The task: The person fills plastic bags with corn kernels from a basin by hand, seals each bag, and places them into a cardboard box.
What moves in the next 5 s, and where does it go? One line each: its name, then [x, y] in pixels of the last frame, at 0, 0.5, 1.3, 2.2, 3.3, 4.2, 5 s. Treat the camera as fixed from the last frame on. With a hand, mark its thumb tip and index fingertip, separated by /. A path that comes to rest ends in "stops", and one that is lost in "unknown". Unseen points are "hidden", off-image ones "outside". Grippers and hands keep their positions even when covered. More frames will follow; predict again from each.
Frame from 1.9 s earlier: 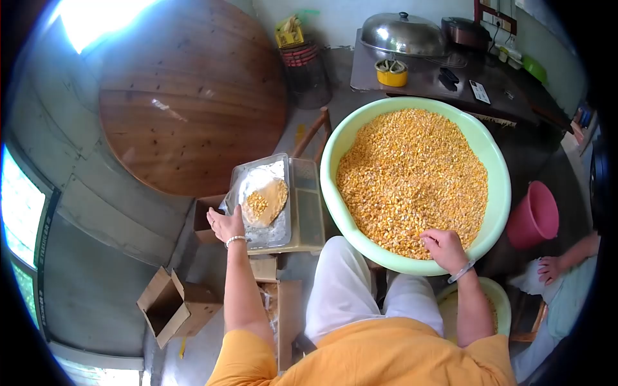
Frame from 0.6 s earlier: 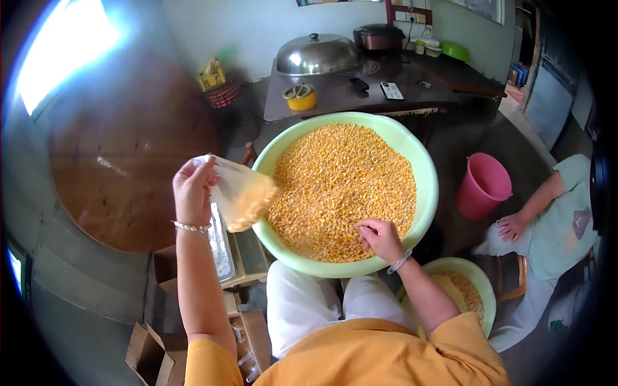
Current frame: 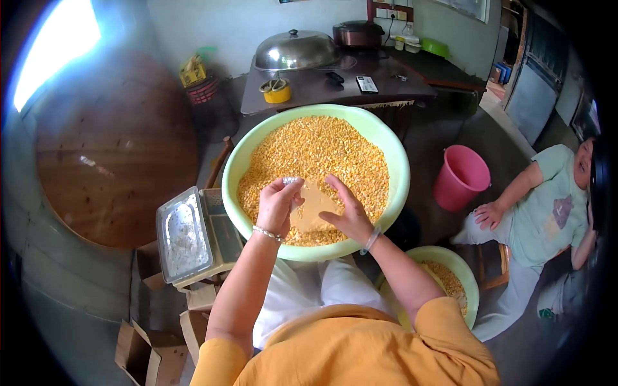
knotted clear plastic bag of corn: [311, 207] [309, 213] [318, 225] [309, 225] [303, 229] [299, 231] [296, 224]
left hand: [299, 180]/[299, 186] [286, 184]/[286, 178] [331, 184]/[325, 181] [302, 225]/[298, 198] [290, 199]/[294, 196] [300, 208]/[304, 205] [291, 196]/[291, 194]
right hand: [322, 212]/[329, 180] [334, 180]/[326, 181] [309, 202]/[310, 205] [304, 210]/[300, 204] [299, 208]/[297, 208] [305, 208]/[303, 207] [304, 205]/[305, 204]

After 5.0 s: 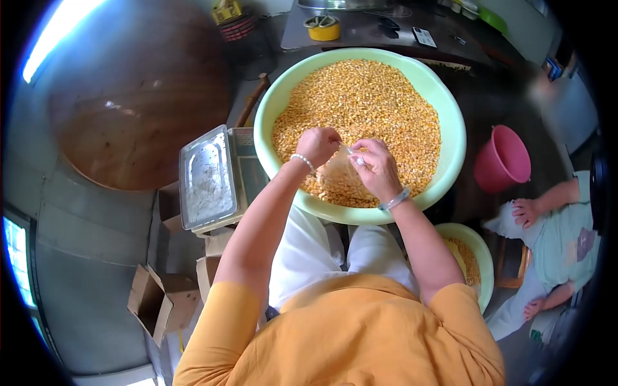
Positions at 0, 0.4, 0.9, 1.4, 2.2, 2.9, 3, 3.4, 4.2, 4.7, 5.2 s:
knotted clear plastic bag of corn: [339, 176] [339, 171] [346, 185] [350, 188] [335, 156] [294, 141] [290, 139] [242, 180] [219, 294] [246, 324] [249, 321]
left hand: [337, 143]/[338, 141] [337, 133]/[340, 131] [348, 169]/[347, 165] [361, 167]/[356, 165] [338, 129]/[334, 135] [277, 108]/[279, 108] [268, 110]/[271, 107] [219, 152]/[222, 145] [202, 290]/[202, 286] [232, 326]/[235, 327] [264, 330]/[263, 331]
right hand: [354, 157]/[356, 156] [354, 157]/[353, 160] [362, 144]/[359, 153] [369, 145]/[366, 142] [399, 133]/[390, 135] [349, 182]/[348, 180] [350, 184]/[351, 183] [369, 158]/[369, 148] [358, 167]/[353, 166] [360, 166]/[356, 164] [351, 172]/[348, 173]

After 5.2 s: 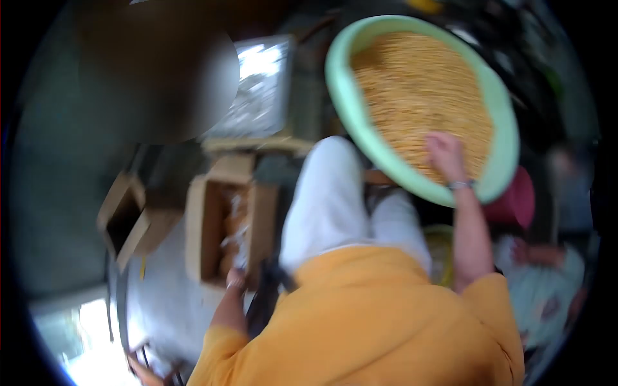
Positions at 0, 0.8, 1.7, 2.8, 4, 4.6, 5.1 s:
open clear plastic bag: hidden hidden hidden hidden [447, 270] [469, 279] [478, 262]
left hand: [244, 275]/[241, 275] [336, 146]/[344, 140] [453, 117]/[449, 103] [418, 138]/[418, 123] [446, 147]/[443, 153] [448, 145]/[446, 149] [486, 224]/[494, 199]
right hand: [429, 139]/[424, 138] [465, 161]/[461, 159] [483, 187]/[485, 183] [478, 187]/[477, 184] [457, 274]/[458, 272] [487, 273]/[493, 268] [515, 233]/[516, 231]

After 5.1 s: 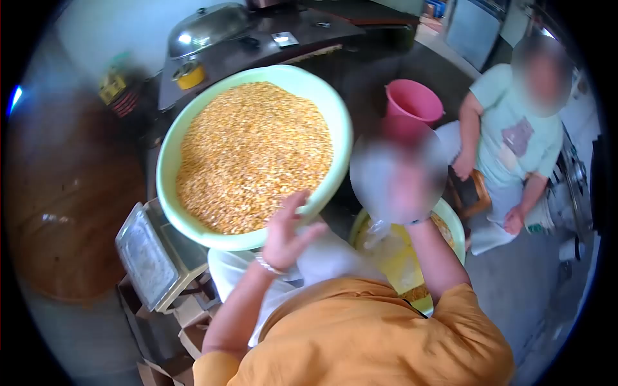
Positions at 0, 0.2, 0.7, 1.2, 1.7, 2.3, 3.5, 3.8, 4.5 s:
open clear plastic bag: [379, 230] [320, 213] [251, 196] [247, 193] [243, 200] [226, 191] [229, 182] stops
left hand: [320, 221]/[307, 196] [328, 215]/[326, 199] [225, 186]/[237, 193] [239, 215]/[229, 216] [217, 197]/[221, 193] [193, 193]/[182, 179] [231, 208]/[226, 199] [198, 194]/[188, 181] [194, 196]/[191, 202]
right hand: [390, 168]/[388, 167] [332, 163]/[331, 167] [276, 201]/[264, 167] [273, 166]/[256, 156] [256, 178]/[250, 173] [266, 204]/[258, 207] [239, 206]/[228, 189] [235, 203]/[227, 194] [271, 165]/[274, 160]

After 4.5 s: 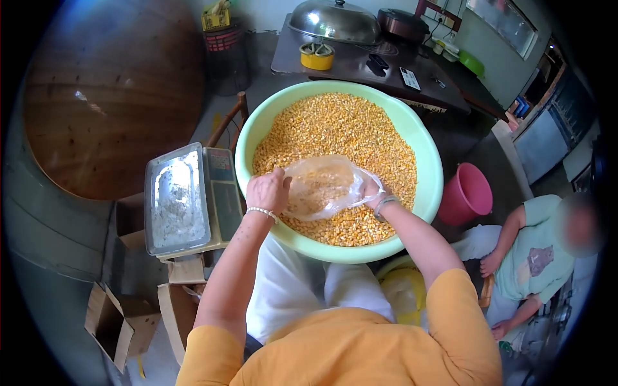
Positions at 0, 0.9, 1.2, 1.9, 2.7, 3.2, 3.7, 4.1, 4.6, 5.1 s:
right hand: [360, 188]/[361, 184] [336, 137]/[337, 149] [302, 175]/[301, 184] [341, 193]/[329, 187] [374, 186]/[375, 186] [385, 156]/[384, 165] [295, 176]/[299, 186] [327, 170]/[322, 176] [357, 194]/[349, 195] [377, 178]/[386, 172]

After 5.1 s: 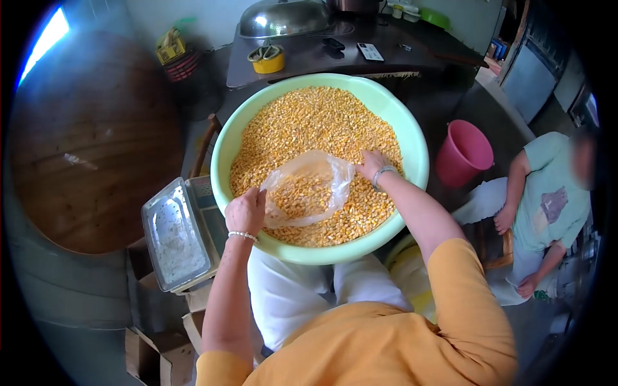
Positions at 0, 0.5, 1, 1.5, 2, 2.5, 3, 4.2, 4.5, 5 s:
right hand: [356, 165]/[365, 156] [353, 174]/[357, 175] [335, 130]/[336, 139] [308, 173]/[309, 177] [328, 201]/[322, 207] [351, 178]/[356, 175] [345, 179]/[352, 180] [293, 185]/[291, 189] [306, 218]/[298, 220] [349, 172]/[351, 167]

